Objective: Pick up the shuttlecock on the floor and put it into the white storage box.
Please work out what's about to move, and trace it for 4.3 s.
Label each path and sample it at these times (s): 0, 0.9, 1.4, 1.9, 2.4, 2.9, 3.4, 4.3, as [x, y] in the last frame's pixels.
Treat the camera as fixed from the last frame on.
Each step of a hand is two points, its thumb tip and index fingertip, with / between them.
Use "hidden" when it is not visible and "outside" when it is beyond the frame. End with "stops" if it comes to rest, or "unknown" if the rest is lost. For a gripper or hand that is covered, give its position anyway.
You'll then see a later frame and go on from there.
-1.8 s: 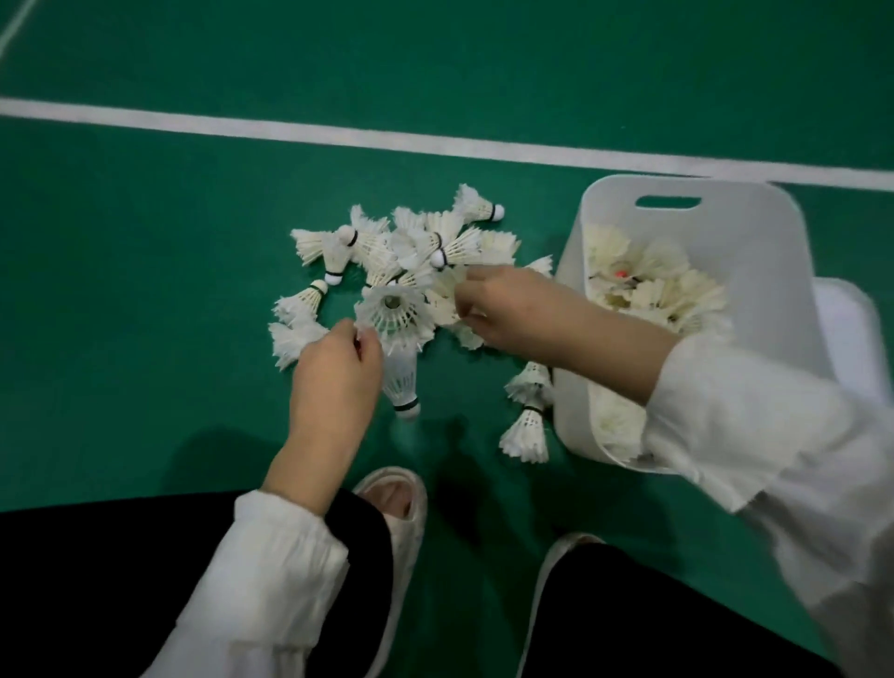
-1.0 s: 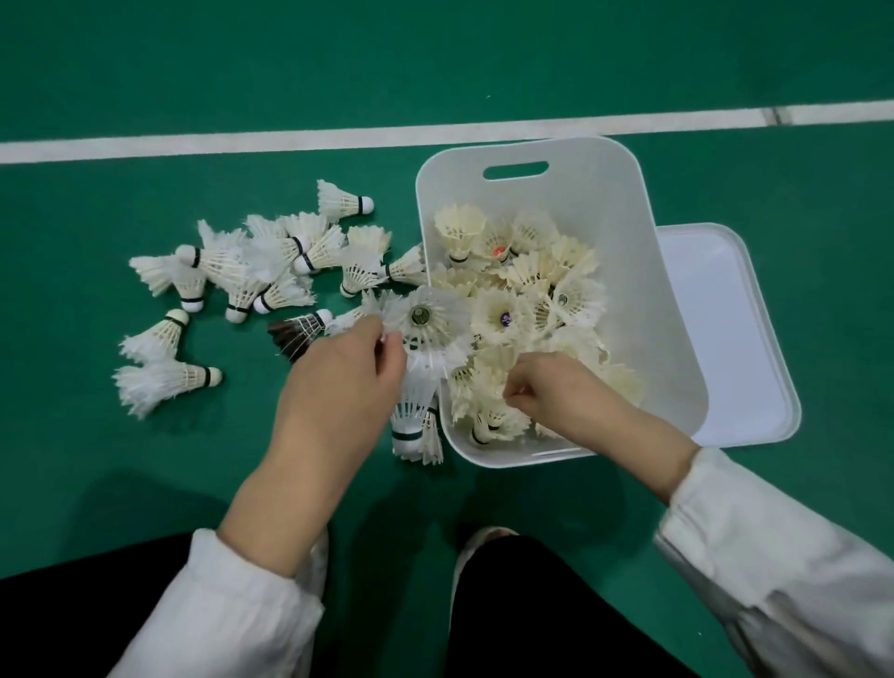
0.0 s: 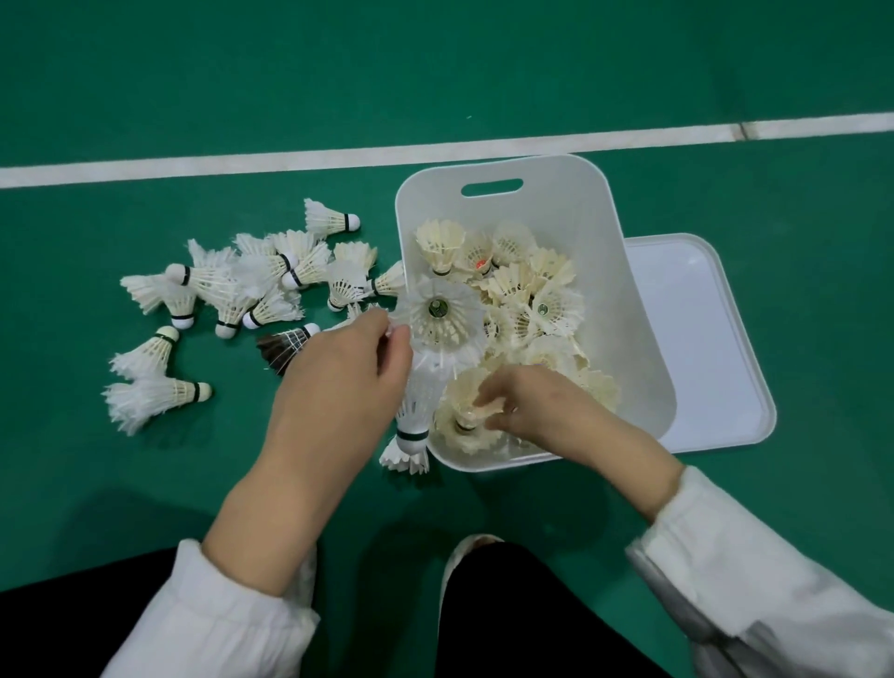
white shuttlecock with green dot inside: [440, 315] [573, 310] [538, 353] stops
bright white shuttlecock: [415, 408] [495, 334] [469, 327] [551, 294] [553, 305] [568, 303] stops
cream shuttlecock: [471, 405] [498, 424] stops
white shuttlecock: [173, 394] [173, 394] [173, 394] [173, 394] [173, 394] [173, 394] [173, 394] [190, 414]
white shuttlecock: hidden hidden hidden [391, 321] hidden hidden hidden [302, 311]
left hand: [406, 320]/[383, 369] [523, 329]/[494, 319] [461, 344]/[462, 333] [522, 333]/[529, 296] [435, 332]/[431, 331] [236, 328]/[235, 330] [130, 398]/[141, 402] [153, 410]/[156, 405]
right hand: [483, 417]/[471, 401] [590, 334]/[597, 341] [568, 374]/[555, 355] [554, 311]/[563, 319] [552, 310]/[556, 333] [296, 377]/[307, 372] [323, 334]/[331, 313] [314, 327]/[321, 335]

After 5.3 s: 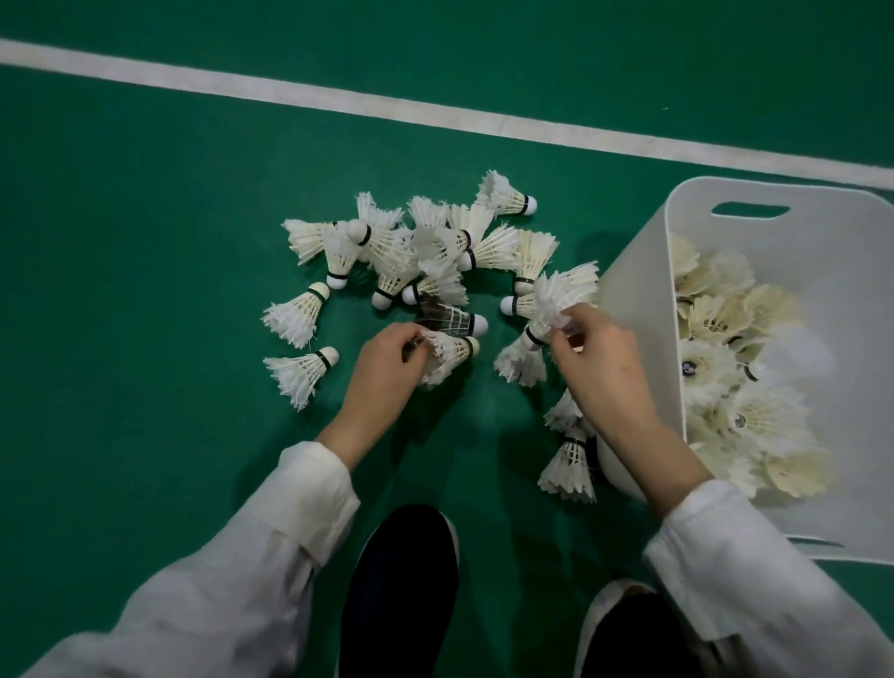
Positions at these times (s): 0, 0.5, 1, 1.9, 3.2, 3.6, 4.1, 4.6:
black shuttlecock: [450, 320] [582, 267] [794, 316] [770, 365] [716, 418] stops
white shuttlecock: [447, 355] [551, 323] [778, 365] [740, 378] [810, 272] [715, 316] hidden hidden
white shuttlecock: [562, 298] [792, 270] [848, 395] hidden hidden hidden hidden hidden
left hand: [426, 346]/[434, 343] [570, 292]/[570, 281] [844, 340]/[801, 330] [775, 352]/[749, 362] [773, 280]/[723, 308] [613, 348]/[580, 349] [472, 342]/[453, 340] [439, 265]/[428, 265]
right hand: [561, 325]/[556, 330] [800, 277]/[780, 266] [846, 406]/[813, 397] [822, 402]/[813, 389] [844, 295]/[839, 300] [748, 332]/[738, 331] [607, 345]/[593, 326] [517, 268]/[523, 246]

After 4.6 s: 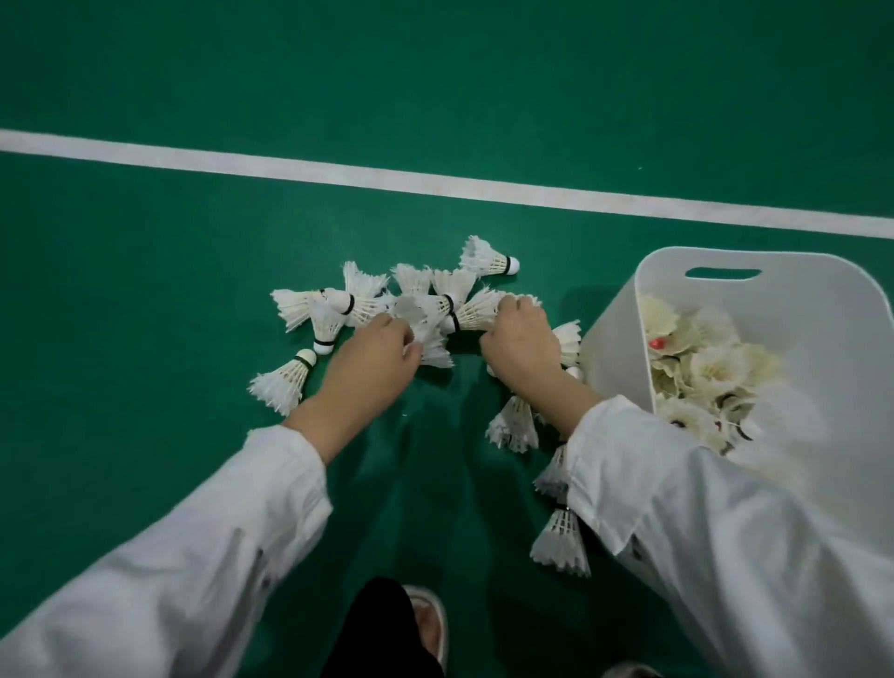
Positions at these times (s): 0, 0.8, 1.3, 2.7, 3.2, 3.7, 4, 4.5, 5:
white shuttlecock: hidden [440, 362] [473, 321] [700, 351] [687, 361] [674, 370] stops
white shuttlecock: [415, 316] [379, 417] hidden [683, 445] [692, 449] [715, 379] [671, 378] [672, 381] [708, 390]
white shuttlecock: hidden hidden [400, 343] [688, 335] [700, 344] [785, 304] [683, 315] stops
left hand: [418, 336]/[409, 334] [394, 360]/[374, 377] [425, 375]/[435, 345] [706, 380]/[687, 383] [722, 389]/[700, 395] [773, 442]/[708, 390] [659, 411]/[649, 405] [660, 413]/[651, 409] [699, 415]/[687, 411]
right hand: [499, 332]/[505, 309] [455, 373]/[474, 362] [498, 326]/[495, 329] [731, 372]/[711, 368] [778, 369]/[770, 309] [828, 327]/[800, 314] [723, 326]/[700, 323] [705, 346]/[677, 342] [711, 429]/[688, 399]

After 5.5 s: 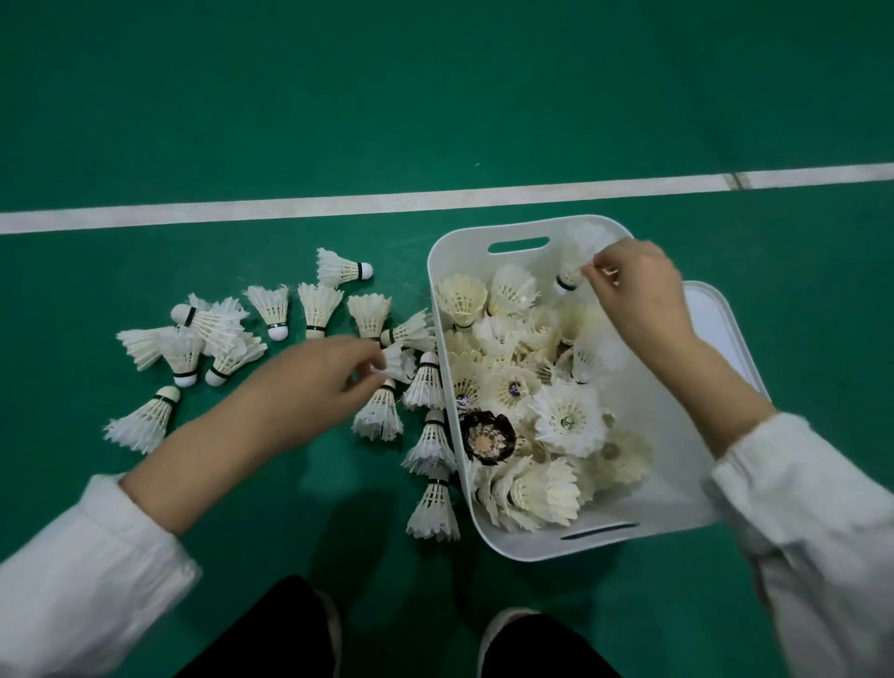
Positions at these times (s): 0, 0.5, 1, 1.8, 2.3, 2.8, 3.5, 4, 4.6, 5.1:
white shuttlecock: [578, 257] [550, 286] hidden hidden hidden hidden hidden hidden hidden hidden
white shuttlecock: [379, 414] [379, 414] [379, 414] [303, 416] [325, 411] [299, 407] [514, 359] [504, 345] hidden hidden
white shuttlecock: [145, 476] [145, 476] [145, 476] [158, 466] [178, 490] [176, 485] [357, 445] [378, 449] [381, 427] [399, 401]
white shuttlecock with yellowish cork: [143, 421] [143, 421] [143, 421] [143, 421] [143, 421] [169, 418] [420, 354] [444, 359] [513, 282] [502, 299]
left hand: [387, 370]/[388, 367] [341, 402]/[343, 401] [237, 470]/[242, 466] [179, 475]/[171, 486] [148, 445]/[129, 446] [161, 429]/[155, 452] [404, 361]/[382, 370] [428, 364]/[398, 382] [412, 353]/[415, 337] [398, 352]/[404, 346]
right hand: [588, 263]/[596, 274] [550, 290]/[551, 279] [345, 441]/[342, 430] [310, 440]/[325, 406] [319, 417]/[342, 403] [308, 418]/[312, 409] [520, 371]/[522, 365] [507, 363]/[490, 327] [525, 299]/[526, 301] [491, 334]/[487, 309]

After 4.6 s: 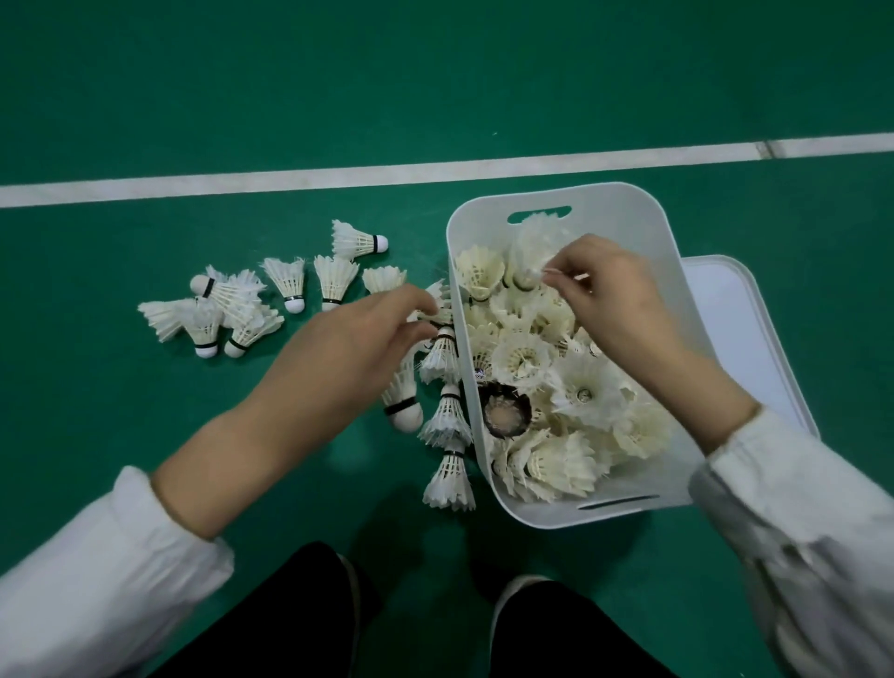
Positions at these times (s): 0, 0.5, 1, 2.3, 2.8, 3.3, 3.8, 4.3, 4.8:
white shuttlecock: [401, 396] [419, 371] [489, 298] [513, 241] stops
white shuttlecock with yellowish cork: [535, 252] [523, 269] hidden hidden hidden hidden hidden hidden hidden
white shuttlecock: [387, 334] [387, 334] [387, 334] [387, 334] [387, 334] [391, 328] [384, 345] [386, 321] [489, 257]
off-white shuttlecock: [334, 280] [334, 280] [334, 280] [334, 280] [334, 280] [338, 312] [343, 345] [352, 348] [379, 352]
cream shuttlecock: [384, 280] [384, 280] [384, 280] [384, 280] [384, 280] [384, 280] [373, 291] [356, 298] [416, 262]
left hand: [434, 320]/[437, 305] [420, 319]/[425, 314] [473, 324]/[479, 303] [319, 363]/[322, 364] [328, 327]/[332, 332] [338, 279]/[341, 253] [360, 296]/[345, 278] [345, 301]/[342, 301] [402, 292]/[390, 290]
right hand: [547, 268]/[547, 271] [512, 304]/[508, 279] [484, 348]/[490, 257] [501, 278]/[507, 274] [407, 338]/[405, 328] [405, 331]/[410, 325] [396, 325]/[392, 336] [398, 312]/[396, 322] [502, 293]/[506, 292]

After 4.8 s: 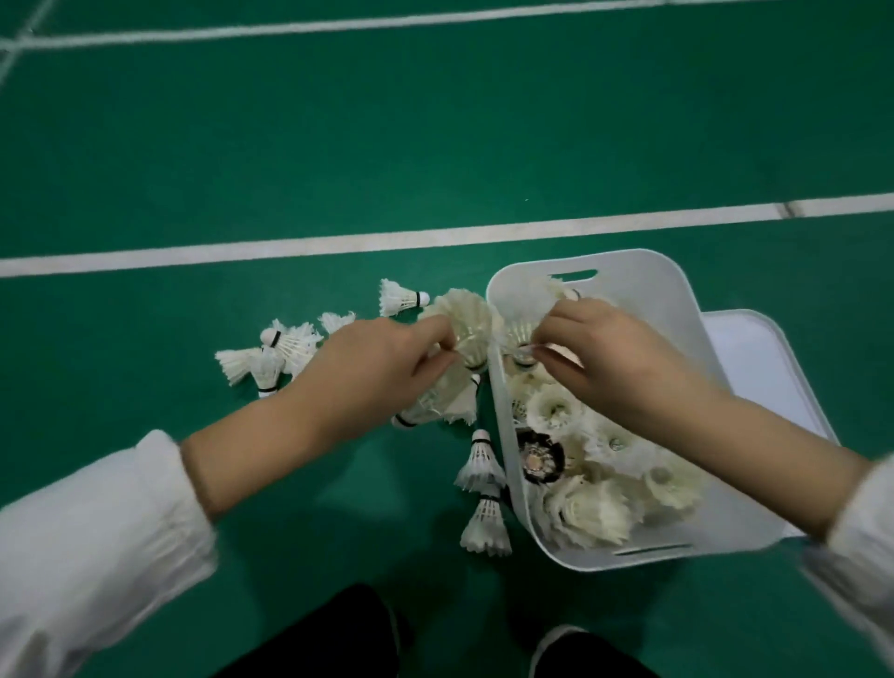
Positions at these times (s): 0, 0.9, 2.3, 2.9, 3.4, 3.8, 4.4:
white shuttlecock: [525, 322] [666, 465] [662, 493] [649, 498] stops
off-white shuttlecock: [430, 401] [600, 433] [594, 459] [650, 468] [709, 453] [683, 455] hidden
cream shuttlecock: [462, 324] [645, 449] [654, 459] [654, 459] [654, 459] [654, 459] hidden
left hand: [453, 352]/[442, 349] [653, 481]/[632, 485] [607, 492]/[598, 492] [657, 504]/[647, 498] [675, 477]/[668, 454] [593, 466]/[590, 468] [422, 427]/[417, 425]
right hand: [537, 351]/[540, 350] [693, 483]/[683, 477] [669, 514]/[672, 524] [705, 477]/[693, 428] [715, 479]/[707, 472] [701, 485]/[690, 489] [484, 444]/[486, 439]

